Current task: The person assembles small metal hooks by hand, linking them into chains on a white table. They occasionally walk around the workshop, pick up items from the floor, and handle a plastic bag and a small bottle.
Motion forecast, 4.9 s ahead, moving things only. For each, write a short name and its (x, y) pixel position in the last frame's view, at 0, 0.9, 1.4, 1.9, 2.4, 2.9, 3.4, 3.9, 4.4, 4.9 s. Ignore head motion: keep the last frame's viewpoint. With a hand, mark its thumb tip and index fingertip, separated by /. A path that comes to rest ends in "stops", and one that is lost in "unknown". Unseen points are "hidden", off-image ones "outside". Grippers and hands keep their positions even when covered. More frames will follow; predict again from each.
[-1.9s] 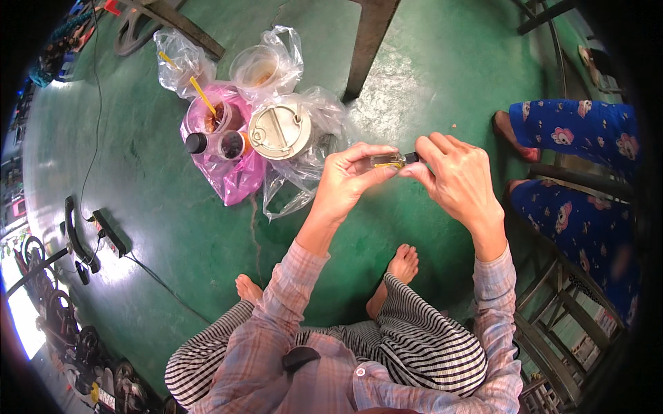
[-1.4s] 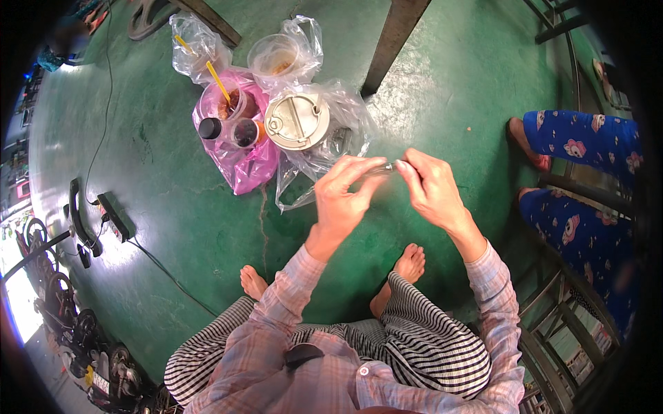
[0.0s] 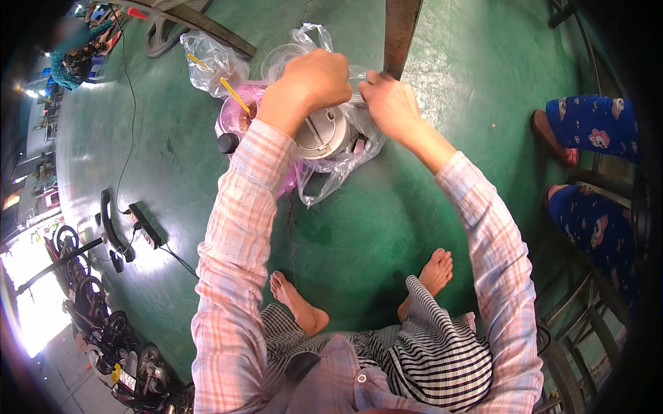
clear plastic carrier bag: (354, 150) (360, 138) (360, 138) (359, 138) stops
silver pill blister pack: hidden (368, 98) (365, 95) (365, 94) (358, 94) (357, 97) (355, 99) (358, 90) stops
right hand: (367, 96)/(365, 87) (370, 105)/(372, 96) (364, 102)/(367, 93) (369, 98)/(370, 92) (362, 101)/(361, 89) (358, 104)/(358, 95) (354, 105)/(360, 99) (353, 96)/(359, 93) stops

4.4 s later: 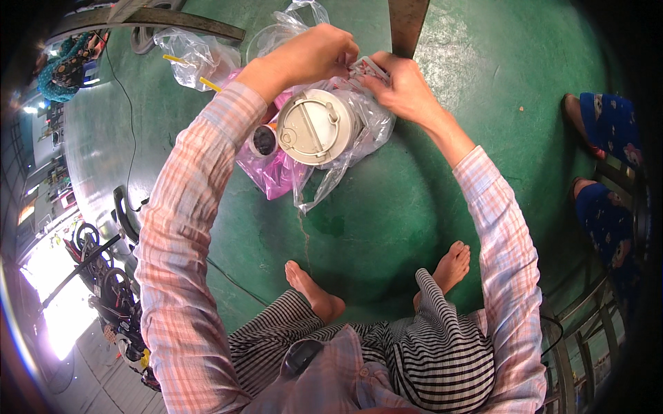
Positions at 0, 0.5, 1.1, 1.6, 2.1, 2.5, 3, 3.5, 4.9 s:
clear plastic carrier bag: (370, 130) (370, 133) (372, 130) (376, 126) (348, 159) (348, 159) (348, 159) (348, 159) hidden
silver pill blister pack: (368, 70) (369, 76) (375, 68) (379, 83) hidden hidden hidden hidden hidden
left hand: (345, 74)/(349, 60) (341, 80)/(343, 65) (352, 73)/(358, 58) (339, 60)/(345, 52) (249, 359)/(250, 347) (261, 359)/(263, 348) outside unknown
right hand: (363, 77)/(367, 67) (363, 84)/(365, 71) (364, 75)/(366, 67) (385, 86)/(377, 68) (438, 89)/(430, 66) (449, 75)/(442, 48) outside unknown

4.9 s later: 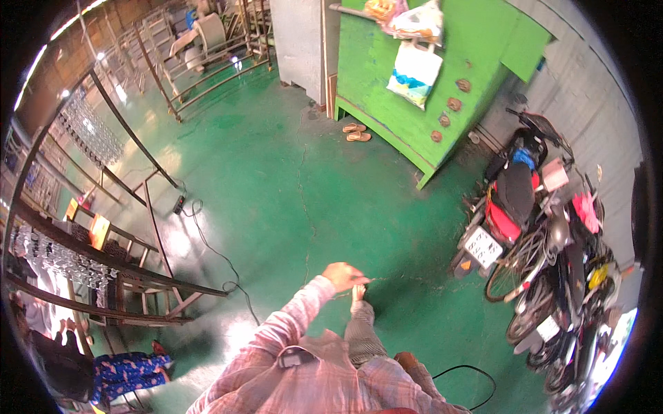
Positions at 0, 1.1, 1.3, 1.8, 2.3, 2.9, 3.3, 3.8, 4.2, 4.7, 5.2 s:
left hand: (364, 284)/(356, 280) (203, 152)/(207, 161) (204, 162)/(205, 168) (174, 168)/(175, 173) (142, 135)/(143, 140) (115, 176)/(120, 179) (109, 189)/(113, 188) (85, 203)/(89, 203) (84, 207)/(87, 204) (86, 209)/(92, 203) (76, 220)/(81, 217)
right hand: (391, 363)/(394, 362) (298, 151)/(299, 152) (279, 136)/(282, 138) (193, 111)/(194, 112) (182, 110)/(183, 111) (114, 161)/(115, 161) (86, 203)/(89, 204) (84, 211)/(87, 210) (80, 199)/(85, 200) (71, 204)/(71, 202) (56, 253)/(54, 257)

